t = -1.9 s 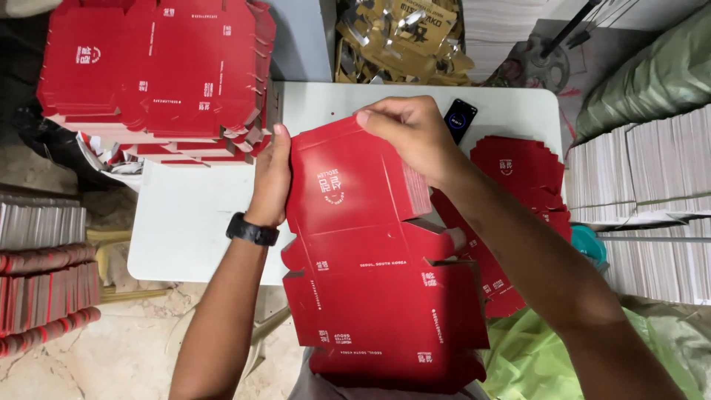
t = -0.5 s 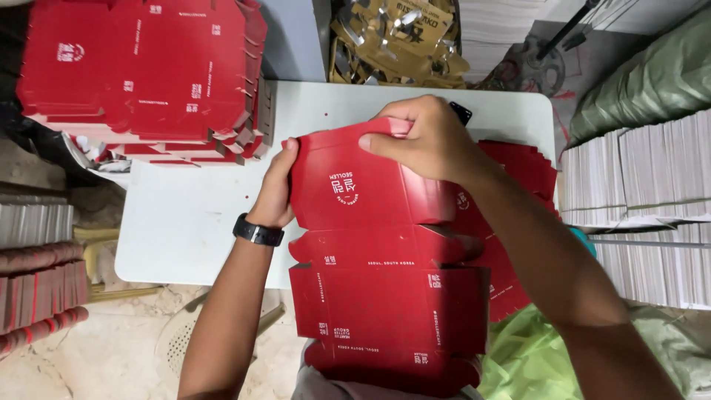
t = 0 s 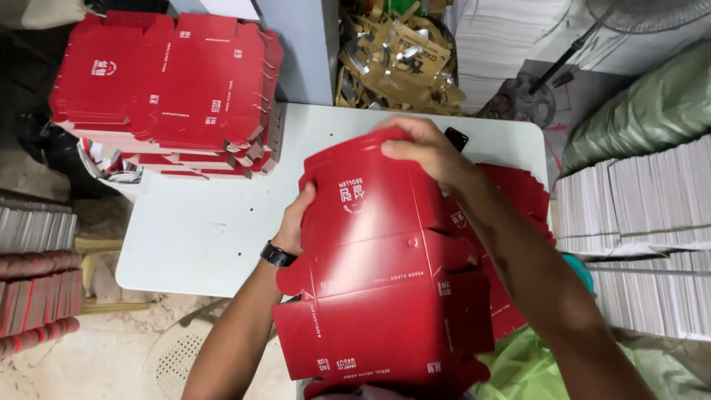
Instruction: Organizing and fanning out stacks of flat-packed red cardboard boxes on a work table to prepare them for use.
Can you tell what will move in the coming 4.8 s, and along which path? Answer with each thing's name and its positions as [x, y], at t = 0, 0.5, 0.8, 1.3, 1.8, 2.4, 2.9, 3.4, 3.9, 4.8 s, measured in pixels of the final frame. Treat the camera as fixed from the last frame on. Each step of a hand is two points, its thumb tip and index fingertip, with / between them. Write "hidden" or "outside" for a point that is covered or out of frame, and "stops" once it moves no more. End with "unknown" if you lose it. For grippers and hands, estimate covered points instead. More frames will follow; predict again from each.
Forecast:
thick stack of flat red cardboard boxes: [378, 267] [389, 274] [393, 278] [402, 285] [404, 293] [405, 286] [410, 281] [407, 278] [375, 279] [315, 298]
left hand: [310, 180]/[336, 183] [321, 130]/[324, 141] [334, 136]/[337, 157] [321, 147]/[326, 167] [312, 156]/[329, 174] [305, 156]/[326, 181] [317, 148]/[327, 166] [311, 145]/[324, 161] [290, 135]/[296, 154] [295, 125]/[287, 147]
right hand: [379, 150]/[370, 141] [359, 162]/[363, 154] [393, 153]/[376, 135] [431, 244]/[398, 180] [428, 241]/[396, 183] [429, 227]/[404, 173] [439, 248]/[428, 204] [428, 233]/[430, 199] [400, 231]/[410, 202] [354, 269]/[377, 228]

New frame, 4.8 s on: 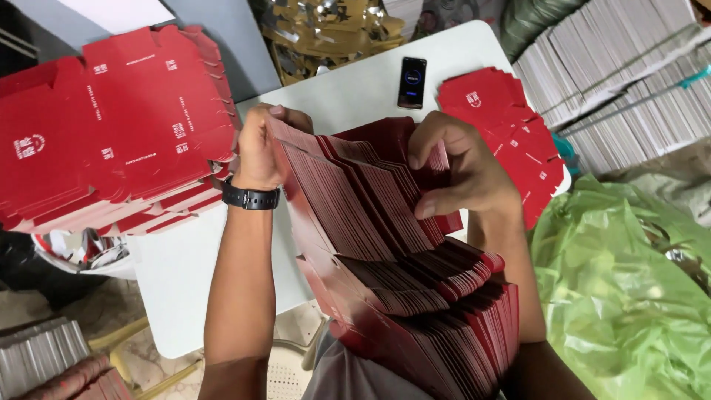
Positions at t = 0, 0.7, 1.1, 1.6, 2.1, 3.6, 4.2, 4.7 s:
thick stack of flat red cardboard boxes: [391, 261] [384, 270] [385, 269] [398, 257] [429, 228] [433, 228] [423, 231] [437, 214]
left hand: [281, 108]/[285, 134] [287, 111]/[292, 142] [285, 111]/[286, 141] [276, 108]/[299, 131] [258, 124]/[293, 144] [262, 117]/[277, 141] [264, 105]/[281, 127] [277, 99]/[284, 121]
right hand: [419, 215]/[418, 167] [413, 238]/[414, 182] [419, 223]/[421, 176] [431, 208]/[432, 165] [448, 172]/[441, 135] [447, 172]/[433, 129] [434, 155]/[436, 112] [458, 189]/[447, 121]

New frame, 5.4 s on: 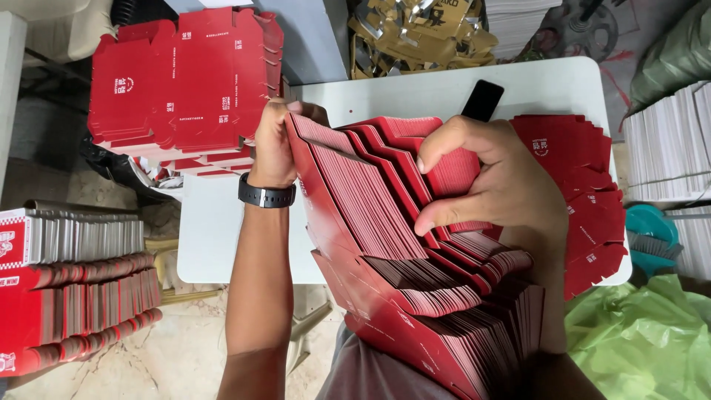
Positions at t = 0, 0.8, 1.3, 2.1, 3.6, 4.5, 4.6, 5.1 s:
thick stack of flat red cardboard boxes: [411, 258] [387, 261] [369, 261] [401, 250] [394, 261] [377, 253] [379, 251] [405, 240]
left hand: [298, 107]/[295, 133] [289, 115]/[277, 134] [281, 108]/[267, 127] [300, 99]/[290, 122] [289, 113]/[273, 135] [277, 104]/[270, 127] [278, 103]/[273, 126] [291, 101]/[294, 124]
right hand: [407, 232]/[429, 175] [391, 243]/[397, 187] [373, 239]/[384, 183] [404, 218]/[406, 176] [409, 233]/[411, 180] [386, 231]/[389, 177] [389, 230]/[392, 174] [419, 210]/[421, 164]

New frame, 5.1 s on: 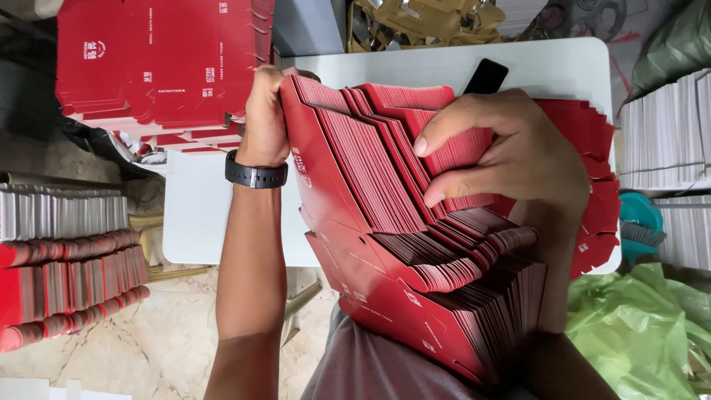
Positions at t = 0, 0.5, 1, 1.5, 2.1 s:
thick stack of flat red cardboard boxes: [405, 233] [426, 238] [398, 250] [359, 257] [361, 237]
left hand: [284, 76]/[288, 102] [302, 86]/[294, 111] [280, 91]/[267, 113] [258, 83]/[265, 106] [282, 70]/[269, 99]
right hand: [422, 204]/[428, 154] [458, 185]/[440, 164] [401, 241]/[418, 193] [363, 249]/[375, 196] [385, 191]/[365, 176]

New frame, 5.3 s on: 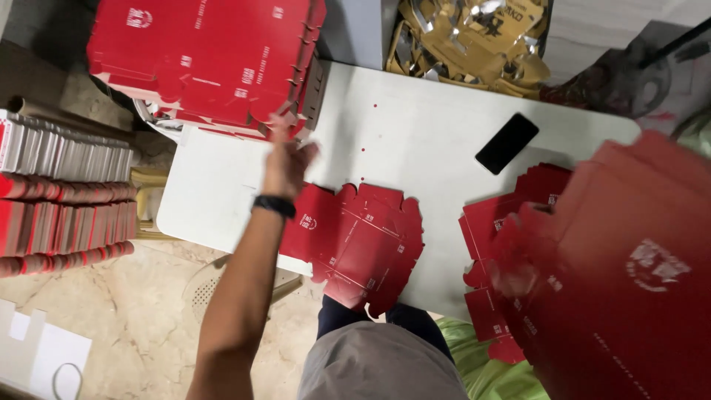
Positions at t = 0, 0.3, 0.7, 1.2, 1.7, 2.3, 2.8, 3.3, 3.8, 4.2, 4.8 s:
thick stack of flat red cardboard boxes: hidden [497, 296] [267, 308] [249, 205] [204, 42] [236, 58] [226, 59] [207, 73] [213, 196] [206, 222] [197, 201]
left hand: [283, 130]/[299, 129] [369, 266]/[338, 167] [190, 308]/[193, 287] [106, 206]/[106, 190] outside [145, 16]/[124, 22] [129, 2]/[128, 16] [62, 56]/[74, 26] [154, 241]/[135, 227] [111, 236]/[123, 228] [143, 226]/[102, 199]

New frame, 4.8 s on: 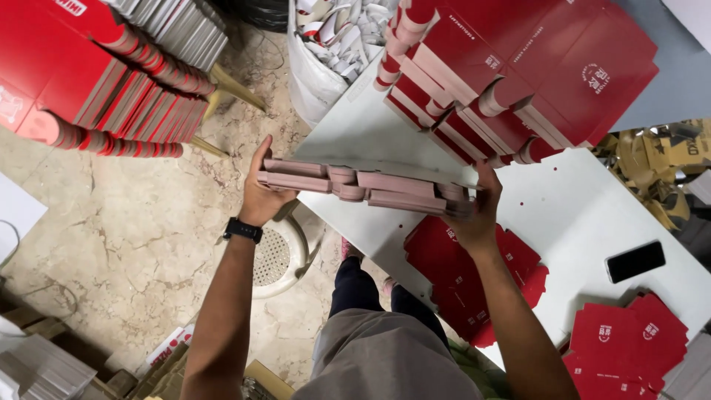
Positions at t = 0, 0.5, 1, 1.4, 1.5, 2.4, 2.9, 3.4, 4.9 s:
thick stack of flat red cardboard boxes: [367, 187] [355, 187] [365, 189] [374, 178] [371, 171] [428, 187] [502, 50] [442, 36] [442, 36]
left hand: [303, 190]/[269, 135] [288, 185]/[261, 146] [251, 159]/[243, 140] [263, 153]/[270, 133] [253, 157]/[275, 131] [375, 112]/[346, 41] outside [403, 98]/[387, 58] [555, 299]/[554, 268]
right hand: [435, 206]/[485, 167] [430, 205]/[468, 167] [431, 206]/[476, 168] [446, 198]/[483, 167] [455, 196]/[480, 166] [568, 213]/[565, 202] [658, 46]/[627, 87] [566, 273]/[578, 285] [567, 356]/[557, 344]

